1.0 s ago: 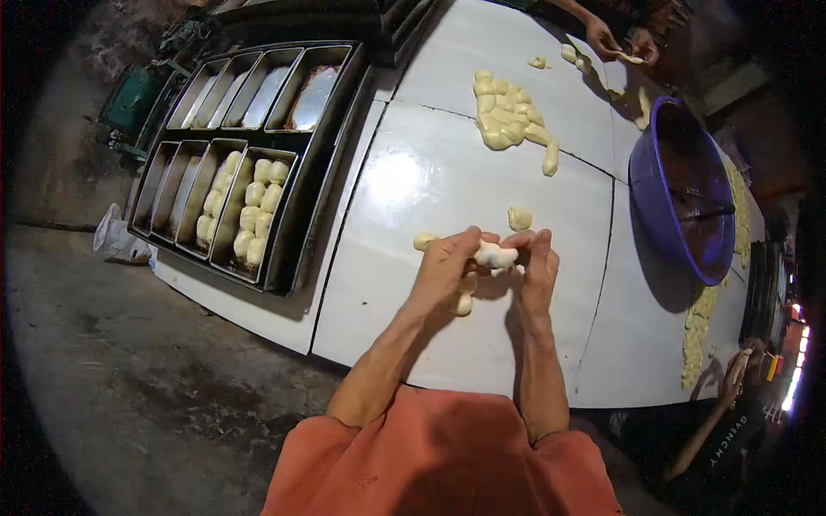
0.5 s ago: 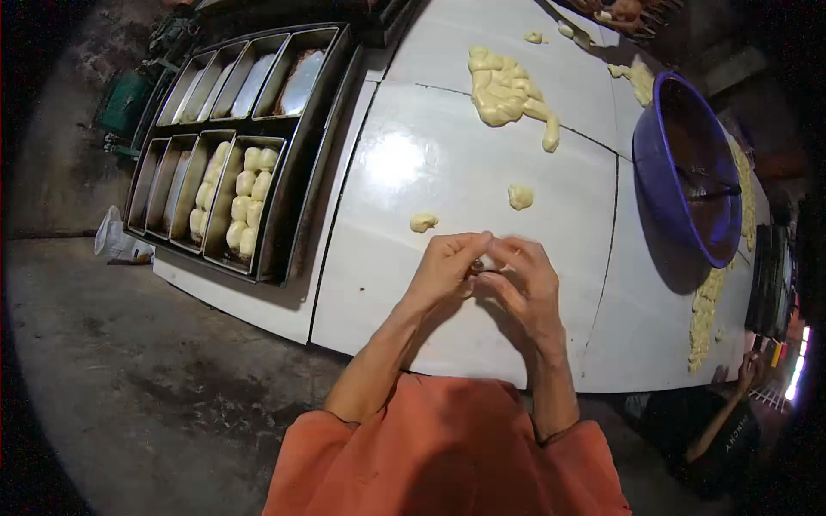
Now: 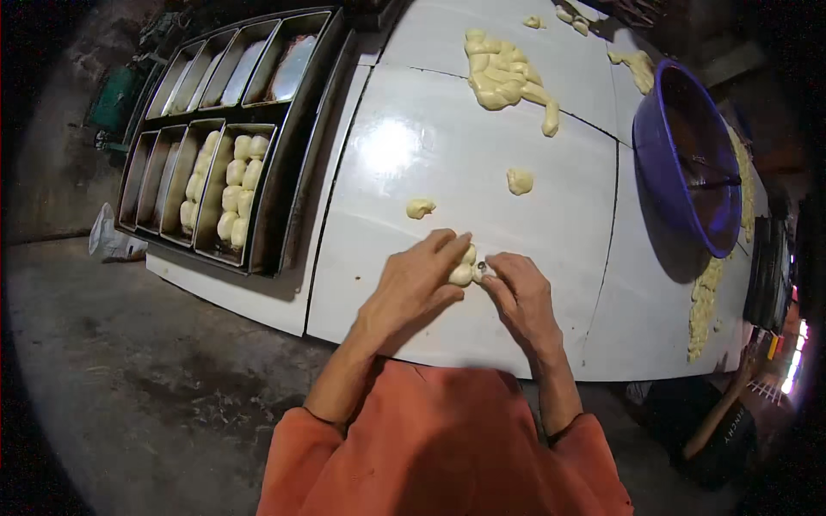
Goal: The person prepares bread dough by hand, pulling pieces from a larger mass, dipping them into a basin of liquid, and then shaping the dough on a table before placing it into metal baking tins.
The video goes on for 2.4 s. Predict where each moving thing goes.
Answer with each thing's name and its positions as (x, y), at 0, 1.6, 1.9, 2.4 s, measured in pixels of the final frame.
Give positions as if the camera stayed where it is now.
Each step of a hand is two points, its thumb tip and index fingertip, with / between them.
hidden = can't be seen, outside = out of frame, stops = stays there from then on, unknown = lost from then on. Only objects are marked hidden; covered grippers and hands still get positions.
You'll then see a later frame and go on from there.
small pale dough piece: (519, 181) (448, 220) (472, 205) (482, 208)
small pale dough piece: (419, 208) hidden (409, 226) (467, 223)
left hand: (464, 292)/(467, 236) (424, 231)/(426, 207) (418, 231)/(396, 188) (457, 207)/(469, 211)
right hand: (488, 279)/(490, 259) (431, 224)/(436, 221) (482, 205)/(483, 193) (478, 217)/(477, 201)

